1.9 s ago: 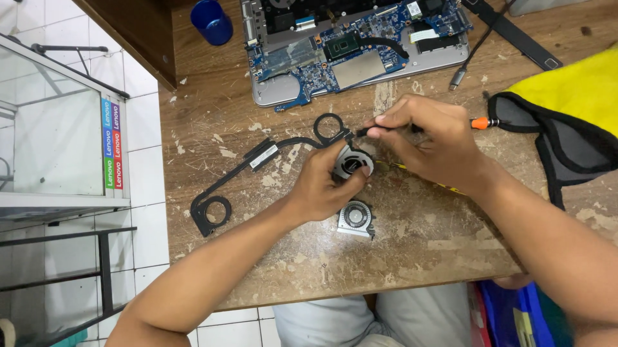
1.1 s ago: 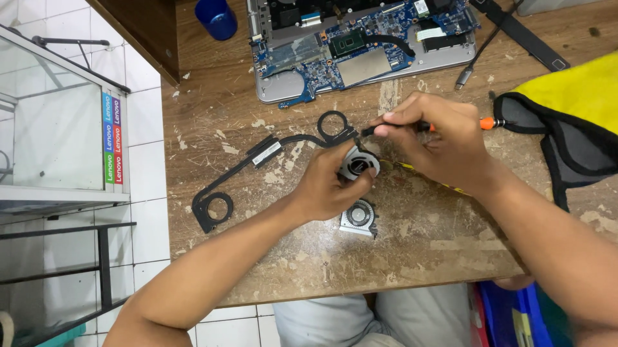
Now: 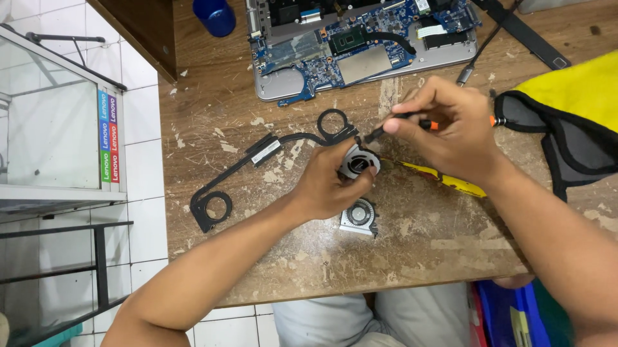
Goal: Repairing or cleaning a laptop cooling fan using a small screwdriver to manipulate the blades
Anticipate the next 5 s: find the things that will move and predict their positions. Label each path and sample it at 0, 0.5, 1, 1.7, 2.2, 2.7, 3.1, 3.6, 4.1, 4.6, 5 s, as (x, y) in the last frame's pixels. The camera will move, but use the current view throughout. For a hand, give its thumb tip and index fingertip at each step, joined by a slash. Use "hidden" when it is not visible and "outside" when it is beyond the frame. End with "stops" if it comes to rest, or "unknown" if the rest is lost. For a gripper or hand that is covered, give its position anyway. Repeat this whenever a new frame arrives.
silver and black laptop cooling fan: (360, 164) (360, 163) (361, 164) (362, 167) (366, 165) (363, 160) (365, 158) (369, 160) (372, 158) stops
small black brush: (391, 123) (388, 125) (386, 138) (392, 125) (394, 122) (394, 127) (394, 129) (394, 132) (395, 128) (412, 117) (415, 129)
left hand: (369, 169)/(371, 174) (371, 168)/(374, 167) (370, 171)/(369, 170) (373, 175)/(364, 181) (374, 179)/(369, 178) (374, 170)/(373, 173) (374, 166)/(374, 165) (383, 190)/(373, 143) (384, 194)/(375, 135) (388, 188)/(372, 139) (387, 184)/(373, 136)
right hand: (388, 123)/(396, 116) (383, 122)/(393, 118) (376, 137)/(385, 140) (380, 124)/(388, 129) (386, 117)/(398, 120) (377, 127)/(372, 117) (385, 136)/(382, 143) (384, 140)/(391, 141) (387, 140)/(387, 138) (403, 110)/(406, 105) (404, 133)/(416, 116)

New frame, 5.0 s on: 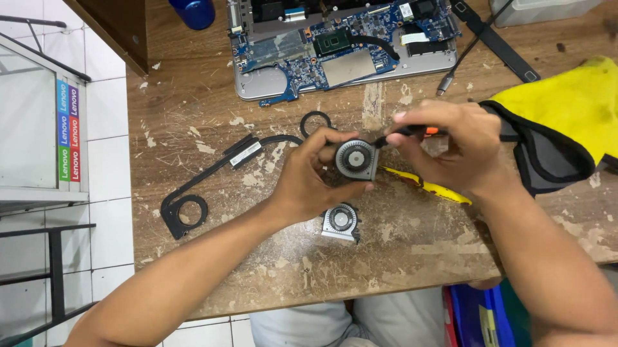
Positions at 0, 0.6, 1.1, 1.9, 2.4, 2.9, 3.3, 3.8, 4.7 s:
silver and black laptop cooling fan: (357, 159) (356, 161) (356, 163) (355, 160) (349, 152) stops
small black brush: (400, 134) (373, 147) (370, 150) (367, 149) (382, 148) (390, 138) hidden hidden hidden
thin yellow paintbrush: (404, 175) (404, 175) (404, 175) (404, 175) (404, 175) (405, 171) (389, 142) (363, 153) (365, 153)
left hand: (371, 189)/(357, 140) (372, 190)/(355, 140) (371, 194)/(355, 147) (371, 189)/(353, 142) (365, 176)/(345, 123) (363, 174)/(345, 126) (369, 175)/(352, 127) (369, 177)/(355, 129) (366, 172)/(353, 124)
right hand: (389, 138)/(401, 121) (366, 154)/(378, 160) (369, 153)/(379, 160) (365, 155)/(374, 165) (386, 158)/(383, 148) (402, 177)/(403, 176) (396, 145)/(381, 155) (379, 158)/(377, 160) (379, 159)/(379, 160)

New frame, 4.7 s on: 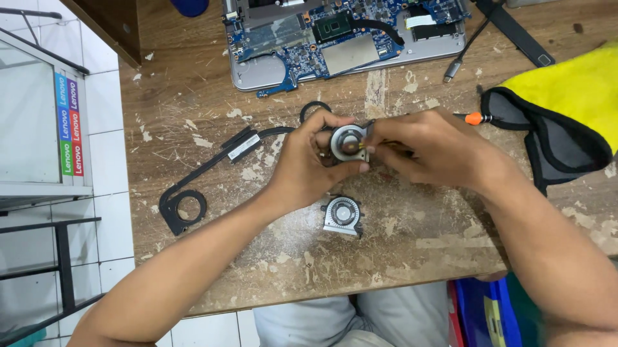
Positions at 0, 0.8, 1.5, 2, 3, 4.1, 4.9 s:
thin yellow paintbrush: (366, 147) (386, 138) (386, 133) (388, 139) (369, 136) (370, 135) (386, 140)
left hand: (368, 166)/(354, 115) (368, 167)/(360, 116) (364, 167)/(365, 126) (358, 158)/(357, 118) (358, 161)/(360, 120) (357, 160)/(358, 116) (354, 158)/(357, 116)
right hand: (381, 152)/(381, 153) (386, 147)/(382, 146) (377, 138)/(375, 134) (384, 144)/(377, 142) (376, 136)/(368, 132) (378, 139)/(373, 134) (382, 143)/(372, 140)

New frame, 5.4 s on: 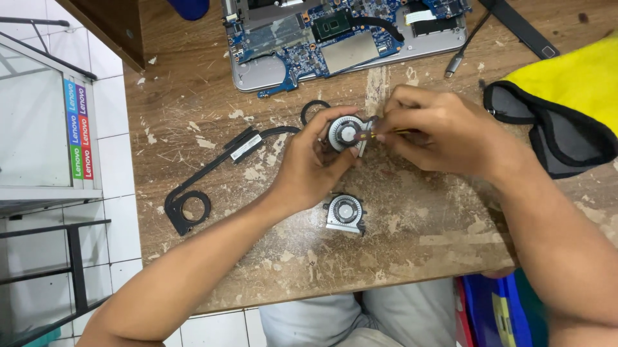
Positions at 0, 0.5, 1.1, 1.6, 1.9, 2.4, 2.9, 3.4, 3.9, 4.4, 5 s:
silver and black laptop cooling fan: (348, 134) (350, 138) (347, 133) (350, 136) (351, 142) (353, 137) (356, 138) (353, 137) (354, 136) (357, 142) (357, 141)
thin yellow paintbrush: (391, 133) (361, 134) (383, 139) (365, 125) (355, 148) (375, 144) (372, 150) (363, 150) (383, 127) (366, 133) (395, 139)
left hand: (358, 157)/(357, 115) (357, 163)/(362, 116) (355, 157)/(356, 112) (360, 159)/(360, 114) (360, 165)/(364, 117) (362, 164)/(361, 112) (349, 142)/(359, 113) (346, 138)/(360, 112) (348, 139)/(361, 113) (353, 145)/(366, 116) (353, 142)/(368, 119)
right hand: (386, 136)/(378, 134) (368, 137)/(363, 133) (377, 142)/(368, 140) (375, 126)/(368, 120) (368, 145)/(358, 145) (387, 144)/(375, 140) (383, 148)/(374, 146) (374, 149)/(364, 146) (380, 130)/(377, 123) (372, 133)/(365, 130) (394, 145)/(382, 141)

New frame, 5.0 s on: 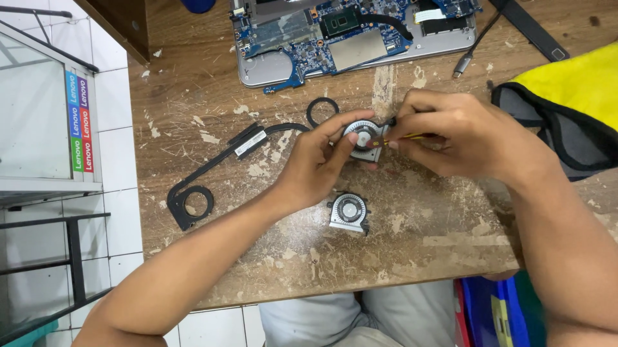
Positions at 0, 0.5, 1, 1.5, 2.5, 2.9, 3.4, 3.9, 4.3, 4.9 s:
silver and black laptop cooling fan: (363, 140) (360, 137) (361, 139) (365, 141) (361, 134) (361, 132) (359, 129) (357, 127) stops
thin yellow paintbrush: (402, 139) (374, 155) (377, 143) (380, 130) (400, 145) (405, 141) (395, 142) (405, 133) stops
left hand: (359, 141)/(374, 117) (355, 141)/(370, 116) (358, 140)/(371, 115) (366, 159)/(377, 119) (351, 141)/(365, 111) (351, 138)/(368, 111) (351, 137)/(365, 110) (350, 132)/(362, 105) (348, 130)/(358, 103) (349, 129)/(357, 101)
right hand: (401, 144)/(389, 141) (382, 154)/(373, 150) (375, 146)/(369, 146) (384, 131)/(376, 125) (394, 149)/(380, 147) (404, 148)/(392, 143) (390, 147)/(380, 142) (393, 141)/(395, 135) stops

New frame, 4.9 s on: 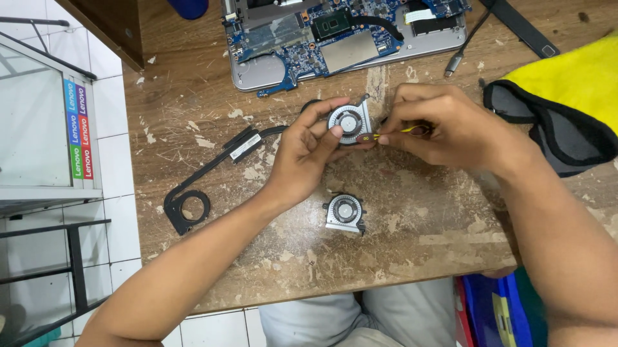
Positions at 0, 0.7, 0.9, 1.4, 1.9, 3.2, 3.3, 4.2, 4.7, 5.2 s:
silver and black laptop cooling fan: (350, 123) (348, 122) (349, 124) (348, 130) (347, 135) (350, 130) (350, 131) (350, 132) (350, 130) (356, 136)
small black brush: (388, 124) (388, 124) (388, 124) (433, 122) (421, 129) (376, 139) (380, 133) (385, 131) (393, 129) (402, 115)
thin yellow paintbrush: (401, 132) (399, 113) (403, 112) (398, 101) stops
left hand: (342, 130)/(350, 102) (342, 128)/(348, 102) (346, 130)/(352, 103) (355, 140)/(355, 111) (357, 139)/(354, 113) (365, 159)/(350, 113) (366, 160)/(350, 114) (366, 160)/(350, 115) (368, 159)/(351, 113) (370, 167)/(356, 119)
right hand: (384, 142)/(384, 138) (404, 115)/(404, 112) (409, 116)/(410, 110) (403, 123)/(405, 118) (400, 147)/(404, 134) (381, 151)/(384, 143) (383, 146)/(393, 141) (390, 146)/(405, 143) (398, 140)/(396, 141) (398, 130)/(411, 133)

